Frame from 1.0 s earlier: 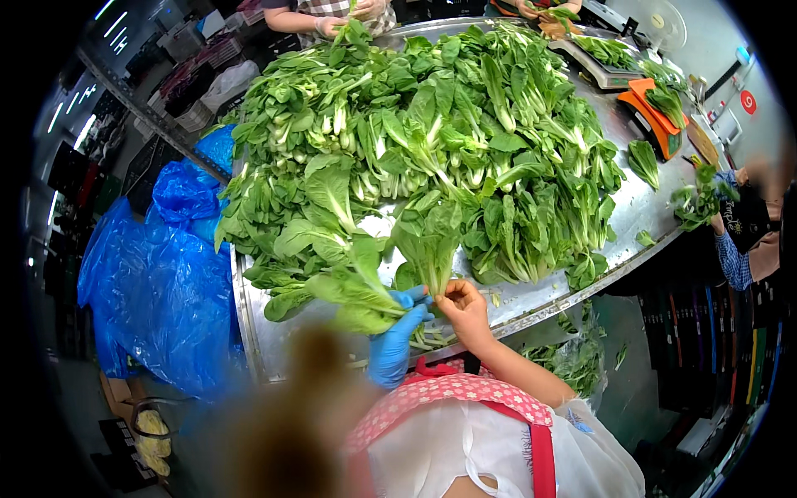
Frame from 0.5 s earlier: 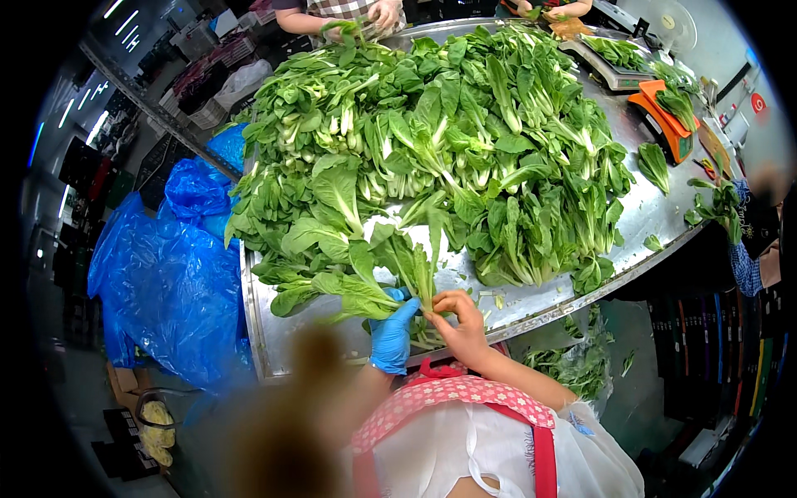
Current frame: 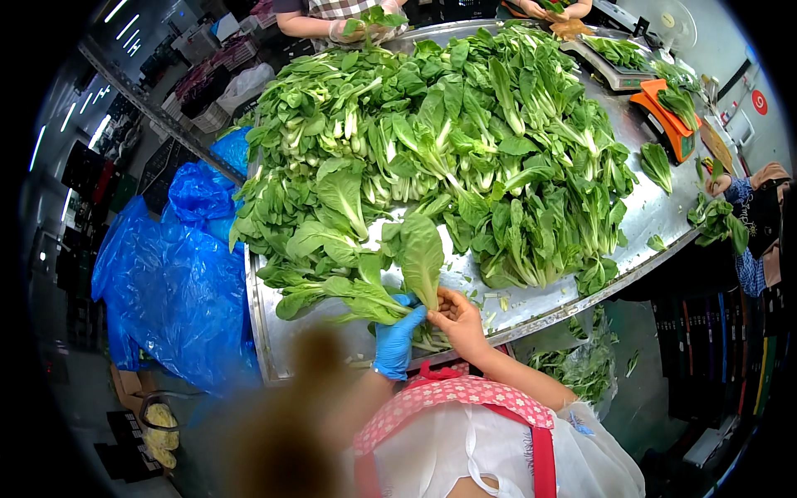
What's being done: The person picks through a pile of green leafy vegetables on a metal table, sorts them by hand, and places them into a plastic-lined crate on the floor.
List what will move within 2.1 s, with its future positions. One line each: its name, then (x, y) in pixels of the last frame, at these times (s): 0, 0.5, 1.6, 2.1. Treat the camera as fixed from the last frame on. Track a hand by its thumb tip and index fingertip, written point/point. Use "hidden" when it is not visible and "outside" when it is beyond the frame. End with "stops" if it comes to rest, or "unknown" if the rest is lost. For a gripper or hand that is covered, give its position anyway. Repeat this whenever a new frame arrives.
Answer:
pale green bok choy: (367, 299) (356, 295) (352, 302) (334, 288)
leafy bok choy head: (417, 261) (391, 268) (387, 267) (367, 251)
single bok choy leaf: hidden (486, 339) (458, 279) (458, 279)
left hand: (420, 310)/(413, 301) (406, 302)/(400, 286) (406, 306)/(399, 288) (389, 289)/(382, 278)
right hand: (428, 312)/(431, 295) (424, 334)/(433, 326) (417, 299)/(417, 286) (420, 349)/(419, 337)

